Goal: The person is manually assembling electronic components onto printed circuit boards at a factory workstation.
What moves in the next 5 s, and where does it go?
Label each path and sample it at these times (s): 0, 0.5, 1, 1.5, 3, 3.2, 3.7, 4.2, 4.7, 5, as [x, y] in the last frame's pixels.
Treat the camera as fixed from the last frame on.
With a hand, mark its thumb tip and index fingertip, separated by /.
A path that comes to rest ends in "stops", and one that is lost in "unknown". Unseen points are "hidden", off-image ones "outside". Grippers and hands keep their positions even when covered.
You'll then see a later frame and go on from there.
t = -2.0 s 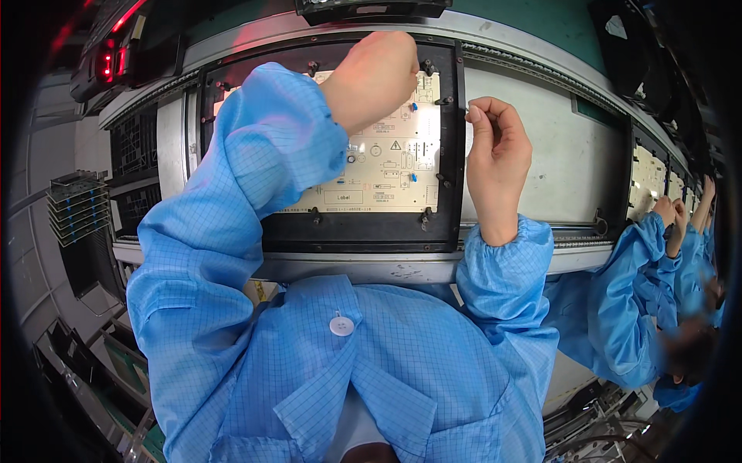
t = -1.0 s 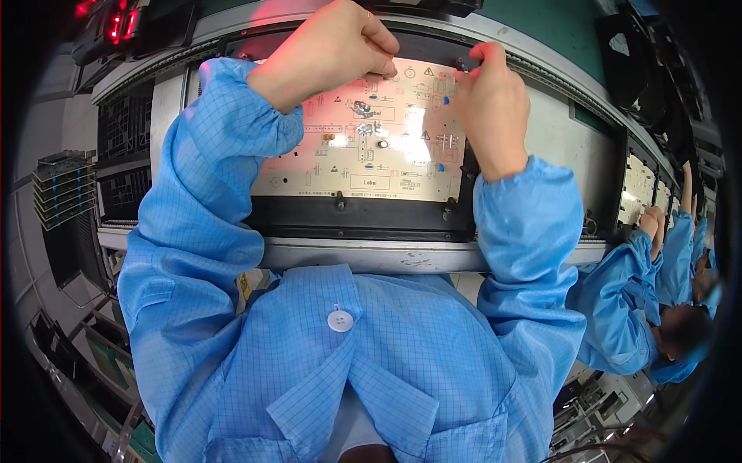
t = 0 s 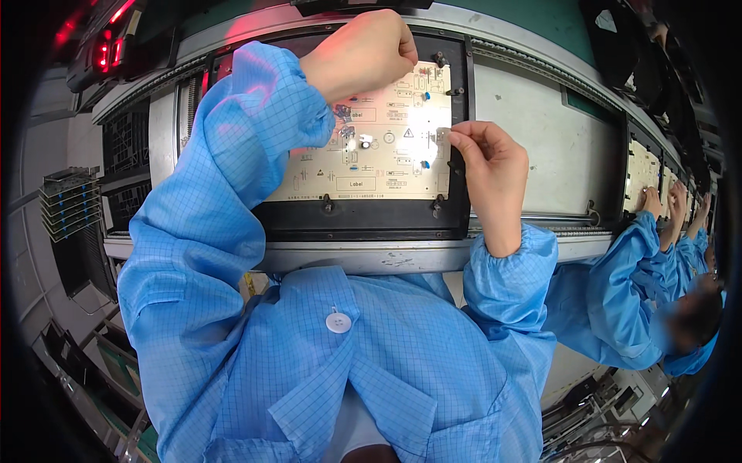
left hand: [406, 66]/[401, 65] [405, 63]/[406, 59] [412, 67]/[408, 64] [425, 68]/[425, 63] [368, 133]/[375, 122] [383, 129]/[395, 121] [422, 131]/[426, 128] [431, 130]/[428, 128] [444, 140]/[438, 137] [396, 94]/[401, 82]
right hand: [457, 133]/[453, 129] [443, 133]/[444, 125] [444, 131]/[444, 125] [445, 136]/[463, 121] [456, 135]/[456, 131] [455, 133]/[456, 128] [459, 133]/[460, 128] [480, 121]/[482, 114] [504, 133]/[501, 121] [446, 136]/[444, 126]

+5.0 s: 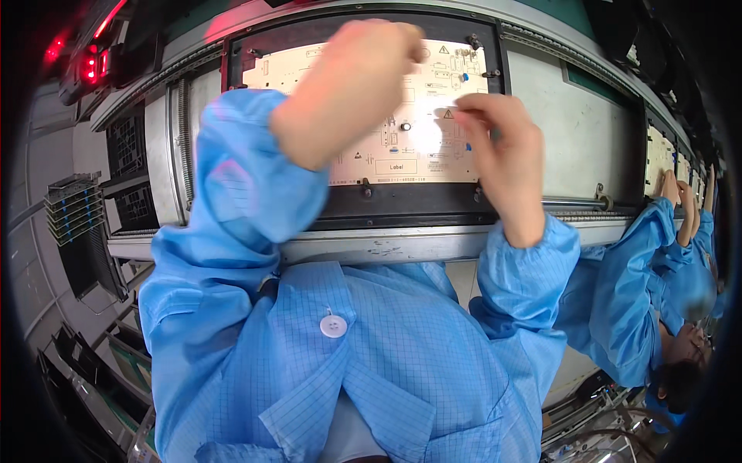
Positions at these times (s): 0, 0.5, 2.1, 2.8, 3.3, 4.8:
left hand: [415, 70]/[418, 57] [378, 103]/[389, 90] unknown
right hand: [470, 115]/[467, 104] [399, 122]/[402, 112] [478, 126]/[491, 128] [430, 110]/[423, 103] unknown

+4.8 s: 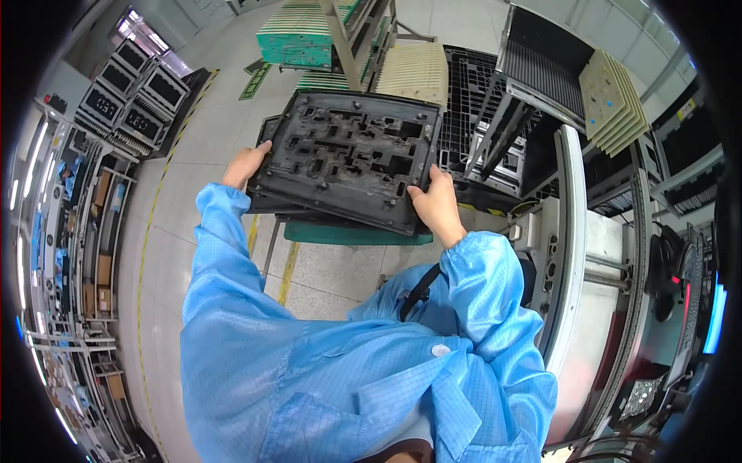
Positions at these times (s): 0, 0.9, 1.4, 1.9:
empty black carrier tray: [348, 153] [593, 352] stops
left hand: [268, 141]/[265, 159] [603, 271]/[584, 256] [611, 247]/[601, 228] [602, 98]/[597, 71]
right hand: [411, 186]/[428, 168] [552, 423]/[562, 426] [549, 427]/[557, 433] [602, 406]/[620, 403]

